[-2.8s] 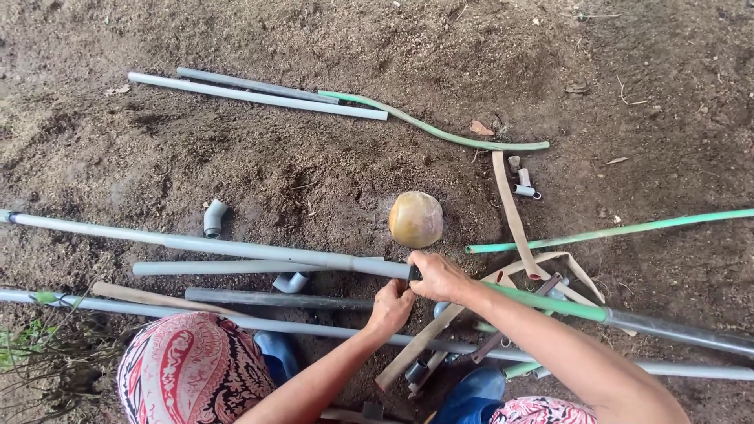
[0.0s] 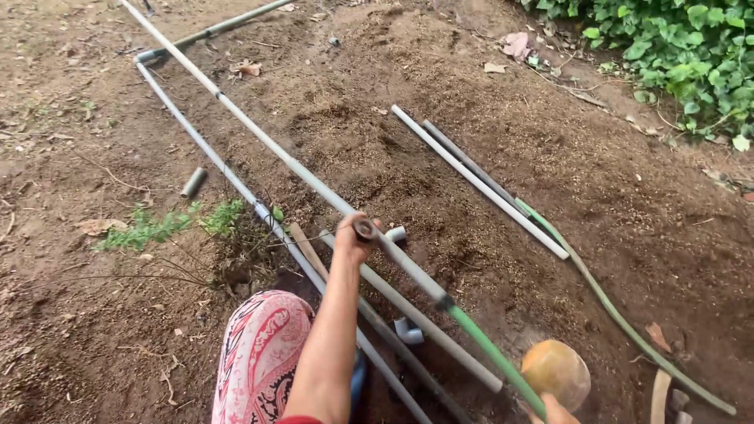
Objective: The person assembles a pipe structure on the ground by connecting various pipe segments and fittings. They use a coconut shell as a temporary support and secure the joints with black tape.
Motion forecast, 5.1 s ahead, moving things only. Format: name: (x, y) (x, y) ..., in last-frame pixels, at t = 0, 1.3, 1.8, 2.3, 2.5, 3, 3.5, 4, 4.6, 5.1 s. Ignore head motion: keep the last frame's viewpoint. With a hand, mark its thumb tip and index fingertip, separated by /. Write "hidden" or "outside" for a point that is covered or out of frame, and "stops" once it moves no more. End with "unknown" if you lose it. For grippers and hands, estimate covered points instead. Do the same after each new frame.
long joined grey, green and black pipe: (443, 302) (432, 295) (414, 287) (391, 265) (388, 252) (383, 258) (383, 265) (385, 255) (372, 246) (364, 251)
roll of black tape: (364, 230) outside outside outside outside outside outside stops
left hand: (363, 213)/(364, 216) (569, 418)/(563, 419) (523, 413)/(528, 400) (490, 357)/(500, 346) (484, 338)/(499, 329) (485, 344)/(497, 340) (483, 358)/(497, 356) (468, 314)/(469, 294) (358, 237)/(359, 243) (356, 234)/(348, 237)

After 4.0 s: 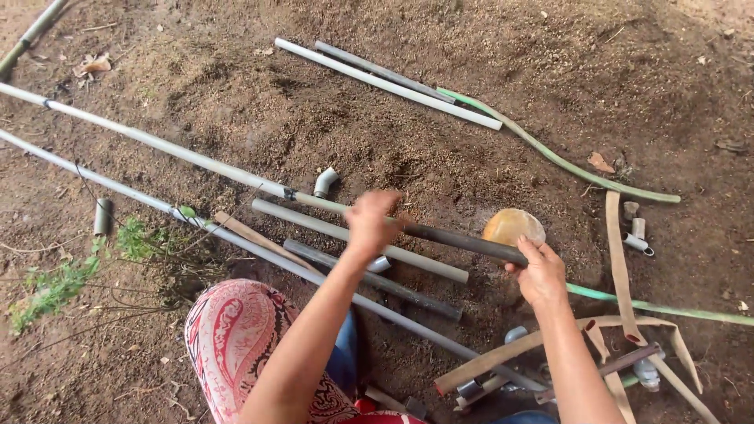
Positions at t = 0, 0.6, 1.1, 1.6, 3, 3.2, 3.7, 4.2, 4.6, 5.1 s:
long joined grey, green and black pipe: (290, 193) (286, 190) (283, 199) (295, 195) (287, 180) (285, 177) (294, 184) (288, 188) (293, 186) (303, 190)
wide tan hose piece with red lining: (619, 266) (619, 266) (619, 266) (619, 266) (608, 247) (597, 242) (591, 237) (561, 208) (558, 216) (558, 216)
narrow tan hose piece: (677, 385) (677, 385) (677, 385) (677, 385) (677, 385) (677, 385) (677, 385) (677, 385) (682, 358) (691, 352)
left hand: (398, 218)/(393, 200) (274, 188)/(281, 193) (277, 186)/(271, 192) (447, 237)/(445, 210) (455, 236)/(451, 223) (452, 236)/(446, 220) (449, 236)/(446, 225) (447, 240)/(444, 229) (448, 241)/(444, 226) (454, 247)/(450, 233)
right hand: (519, 233)/(523, 242) (523, 238)/(530, 248) (516, 241)/(523, 252) (497, 242)/(498, 249) (604, 301)/(604, 303) (598, 300)/(609, 304) (543, 276)/(546, 282) (536, 260)/(533, 271) (630, 299)/(627, 303) (645, 311)/(632, 309)

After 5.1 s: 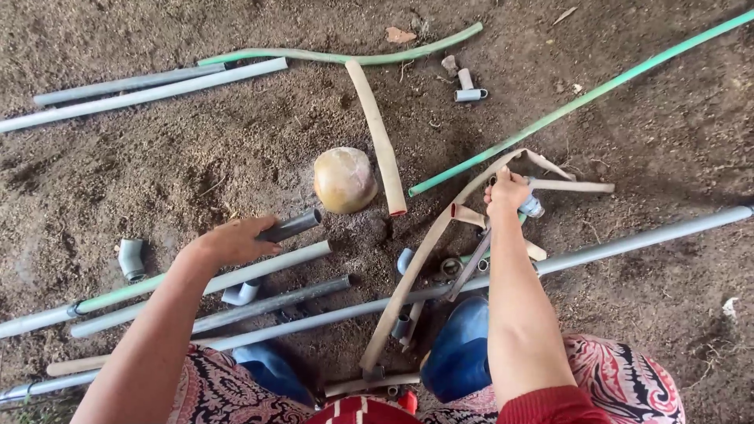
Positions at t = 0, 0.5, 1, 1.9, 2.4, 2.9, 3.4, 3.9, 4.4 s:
long joined grey, green and black pipe: (74, 310) (35, 329) (20, 334) (32, 331) (28, 334) (26, 332) (29, 333) (35, 331) (37, 330)
narrow tan hose piece: (556, 185) (467, 85) (412, 196) (408, 185) (401, 205) (404, 206) (408, 221) (422, 205) (424, 203)
right hand: (512, 167)/(503, 171) (414, 165)/(415, 156) (327, 213)/(334, 203) (332, 209)/(337, 203) (318, 213)/(323, 211) (336, 214)/(341, 209) (328, 217)/(335, 205) (332, 207)/(339, 214) (334, 210)/(340, 214)

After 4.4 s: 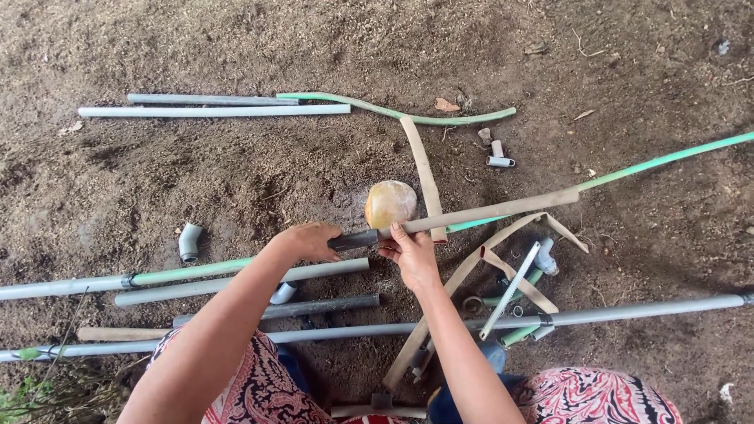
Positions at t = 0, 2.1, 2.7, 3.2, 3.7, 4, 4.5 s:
long joined grey, green and black pipe: (130, 281) (99, 262) (79, 257) (147, 221) (236, 232) (231, 231) (229, 222)
narrow tan hose piece: (483, 212) hidden hidden (548, 201) (584, 189) (580, 178) (614, 199)
left hand: (340, 260)/(335, 247) (72, 243)/(73, 253) (48, 238)/(54, 247) (120, 209)/(132, 216) (265, 221)/(245, 207) (365, 222)/(361, 193) (366, 215)/(369, 198)
right hand: (393, 221)/(394, 228) (441, 263)/(435, 238) (430, 261)/(429, 239) (476, 208)/(469, 188) (477, 205)/(475, 193) (476, 204)/(474, 189) (536, 205)/(535, 185)

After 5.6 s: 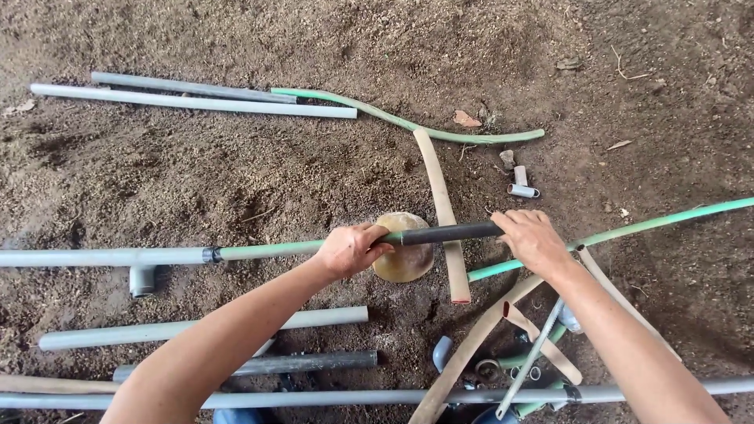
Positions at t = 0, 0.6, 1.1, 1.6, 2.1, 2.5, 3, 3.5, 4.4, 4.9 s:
long joined grey, green and black pipe: (213, 254) (202, 251) (196, 254) (209, 260) (204, 245) (221, 248) (245, 255) (194, 249) stops
roll of black tape: (488, 369) (488, 369) (488, 369) (488, 369) (488, 369) (488, 369) (488, 369) (469, 367) (421, 294) (418, 264)
wide tan hose piece with red lining: (445, 214) (445, 214) (445, 214) (445, 214) (445, 214) (476, 203) (539, 223) stops
left hand: (388, 249)/(386, 235) (370, 249)/(368, 234) (370, 248)/(368, 235) (375, 251)/(373, 236) (368, 244)/(370, 221) (370, 247)/(370, 218) (382, 243)/(380, 207) (375, 239)/(377, 218) (424, 269)/(417, 270) (419, 254)/(414, 260)
right hand: (504, 235)/(492, 215) (501, 235)/(492, 216) (500, 234)/(487, 215) (495, 234)/(480, 217) (471, 255)/(482, 256) (492, 283)/(495, 287) (540, 327)/(541, 324) (484, 358)/(476, 355) (430, 284)/(416, 270) (409, 284)/(418, 276)

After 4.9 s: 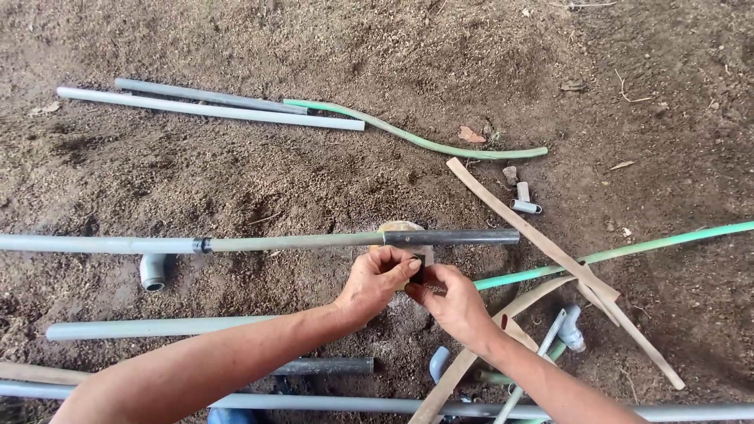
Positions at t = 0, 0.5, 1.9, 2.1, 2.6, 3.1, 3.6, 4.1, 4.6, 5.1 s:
long joined grey, green and black pipe: (204, 245) (204, 245) (204, 245) (204, 245) (209, 245) (173, 292) (176, 289) (188, 282) (191, 278) (187, 286)
roll of black tape: (417, 271) (402, 292) (433, 321) (420, 320) (389, 304) (387, 308) (386, 313) (391, 322) (391, 318) (387, 284)
left hand: (419, 261)/(414, 267) (389, 239)/(387, 242) (440, 301)/(440, 300) (420, 291)/(424, 289) (392, 278)/(393, 278) (400, 277)/(400, 277) (404, 279)/(406, 279) (414, 308)/(398, 297) (398, 307)/(397, 296) (403, 287)/(407, 274)
right hand: (408, 291)/(417, 283) (401, 314)/(402, 311) (442, 290)/(446, 290) (453, 257)/(446, 250) (427, 247)/(418, 236) (413, 301)/(401, 260) (415, 296)/(394, 263) (418, 285)/(393, 265) (410, 283)/(391, 268) (404, 297)/(402, 289)

